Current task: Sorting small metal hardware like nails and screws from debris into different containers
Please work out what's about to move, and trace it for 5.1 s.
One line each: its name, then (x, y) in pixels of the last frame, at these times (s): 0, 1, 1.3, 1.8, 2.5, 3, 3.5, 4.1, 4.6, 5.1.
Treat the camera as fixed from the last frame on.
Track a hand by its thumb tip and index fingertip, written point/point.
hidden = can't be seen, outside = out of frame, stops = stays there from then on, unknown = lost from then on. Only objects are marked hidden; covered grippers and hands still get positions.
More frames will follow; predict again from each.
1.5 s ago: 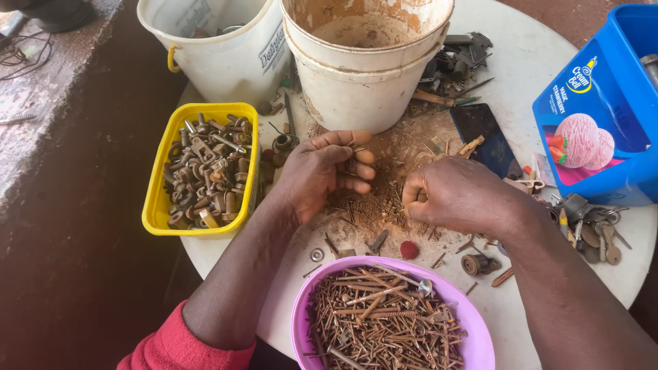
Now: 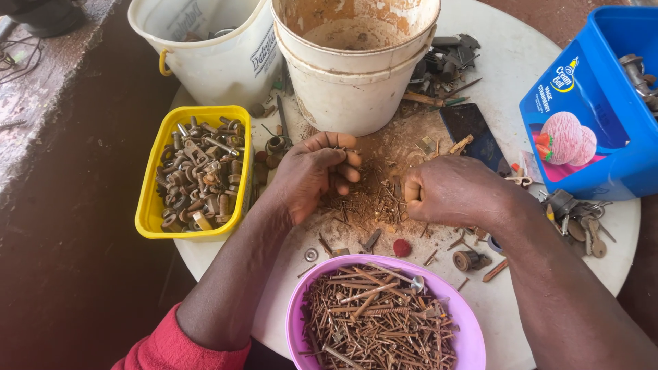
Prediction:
bunch of small rusty nails: (344, 154) (351, 155) (353, 160) (339, 151) (330, 146) (345, 163) (322, 139) (314, 135) stops
left hand: (343, 154)/(353, 143) (348, 155)/(356, 146) (356, 155)/(366, 152) (338, 150)/(352, 139) (332, 147)/(341, 132) (348, 136)/(367, 147) (320, 134)/(326, 120) (310, 132)/(318, 115) (305, 130)/(311, 110) (305, 130)/(311, 110)
right hand: (414, 207)/(426, 215) (402, 193)/(418, 205) (393, 162)/(394, 167) (398, 153)/(398, 156) (402, 183)/(400, 196) (363, 158)/(364, 156) (348, 194)/(346, 190) (335, 212)/(336, 218) (319, 186)/(318, 194) (315, 205)/(308, 210)

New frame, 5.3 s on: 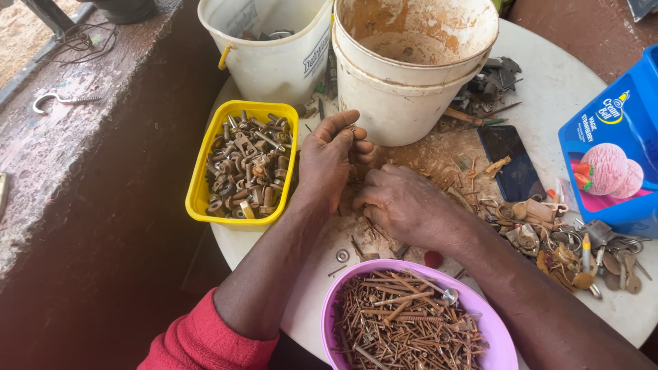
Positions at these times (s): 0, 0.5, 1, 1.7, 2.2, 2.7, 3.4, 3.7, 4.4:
bunch of small rusty nails: (353, 142) (355, 146) (372, 162) (356, 156) (349, 150) (350, 151) (369, 165) (360, 155) (375, 170)
left hand: (349, 133)/(356, 116) (354, 136)/(362, 118) (377, 135)/(397, 148) (357, 145)/(367, 125) (348, 133)/(359, 122) (349, 132)/(362, 121) (366, 132)/(391, 151) (358, 123)/(379, 136) (377, 132)/(400, 160)
right hand: (357, 210)/(363, 207) (363, 204)/(360, 203) (383, 154)/(390, 143) (359, 214)/(372, 214) (333, 214)/(340, 213) (351, 214)/(363, 212) (382, 159)/(388, 164) (344, 230)/(349, 230) (395, 168)/(401, 168)

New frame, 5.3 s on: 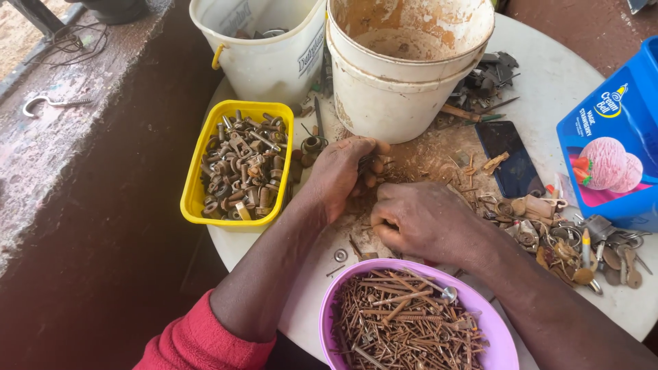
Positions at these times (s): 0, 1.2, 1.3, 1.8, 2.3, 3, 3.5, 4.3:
left hand: (373, 143)/(385, 149) (372, 145)/(387, 146) (373, 147)/(388, 147) (373, 148)/(387, 146) (372, 146)/(386, 146) (376, 147)/(390, 147) (377, 143)/(390, 168) (373, 154)/(384, 145)
right hand: (379, 229)/(387, 228) (368, 231)/(373, 234) (368, 235)/(381, 228) (389, 205)/(385, 209) (377, 219)/(379, 222) (383, 212)/(388, 207) (389, 169)/(390, 162) (360, 214)/(369, 211)

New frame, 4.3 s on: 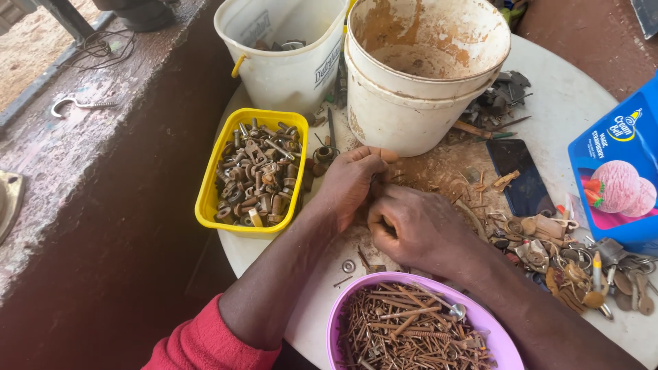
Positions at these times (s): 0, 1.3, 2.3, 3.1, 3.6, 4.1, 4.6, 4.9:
left hand: (386, 166)/(397, 158) (384, 154)/(398, 166) (386, 143)/(391, 167) (452, 126)/(429, 177) (497, 43)/(475, 54) (430, 185)/(432, 184) (406, 168)/(408, 168) (394, 171)/(394, 167)
right hand: (371, 226)/(380, 223) (417, 190)/(419, 195) (411, 215)/(417, 218) (392, 226)/(411, 216) (432, 194)/(436, 202) (443, 170)/(433, 171) (420, 195)/(417, 196) (419, 197)/(418, 201)

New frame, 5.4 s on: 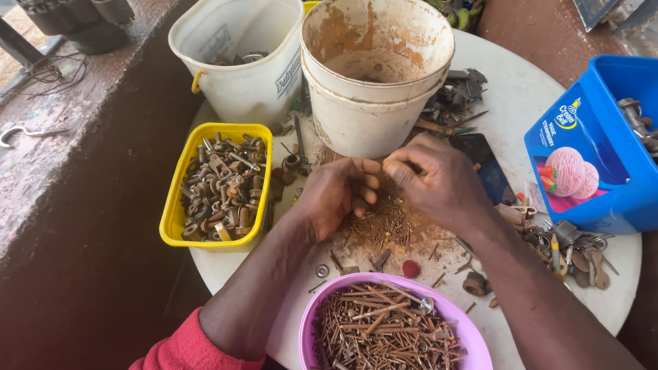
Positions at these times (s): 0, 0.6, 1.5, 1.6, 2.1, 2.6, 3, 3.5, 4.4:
bunch of small rusty nails: (357, 182) (338, 163) (364, 183) (364, 181) (339, 164) (339, 164) (343, 166) (345, 168) (362, 175)
left hand: (361, 172)/(379, 168) (340, 166)/(353, 143) (370, 180)/(386, 175) (370, 183)/(384, 176) (344, 160)/(350, 142) (342, 166)/(351, 140) (344, 169)/(355, 143) (347, 167)/(357, 148) (371, 162)/(386, 166)
right hand: (388, 159)/(390, 166) (394, 194)/(387, 193) (387, 168)/(386, 169) (392, 163)/(387, 169) (395, 193)/(386, 189) (398, 196)/(396, 196) (397, 195)/(400, 201) (394, 199)/(396, 203) (383, 170)/(385, 156)

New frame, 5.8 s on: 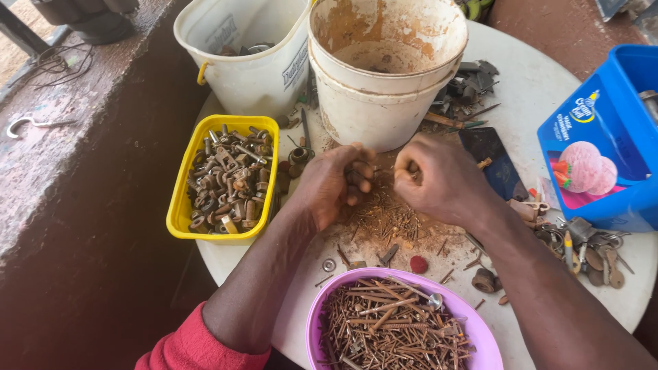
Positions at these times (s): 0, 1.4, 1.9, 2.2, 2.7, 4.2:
bunch of small rusty nails: (352, 171) (348, 163) (374, 182) (366, 171) (357, 168) (357, 171)
left hand: (361, 149)/(371, 153) (350, 168)/(362, 149) (378, 187)/(390, 178) (372, 166)/(383, 163) (363, 138)/(374, 152) (365, 156)/(375, 149)
right hand: (404, 170)/(405, 180) (384, 197)/(390, 199) (382, 170)/(388, 177) (393, 208)/(386, 208) (391, 193)/(387, 198) (400, 191)/(395, 194)

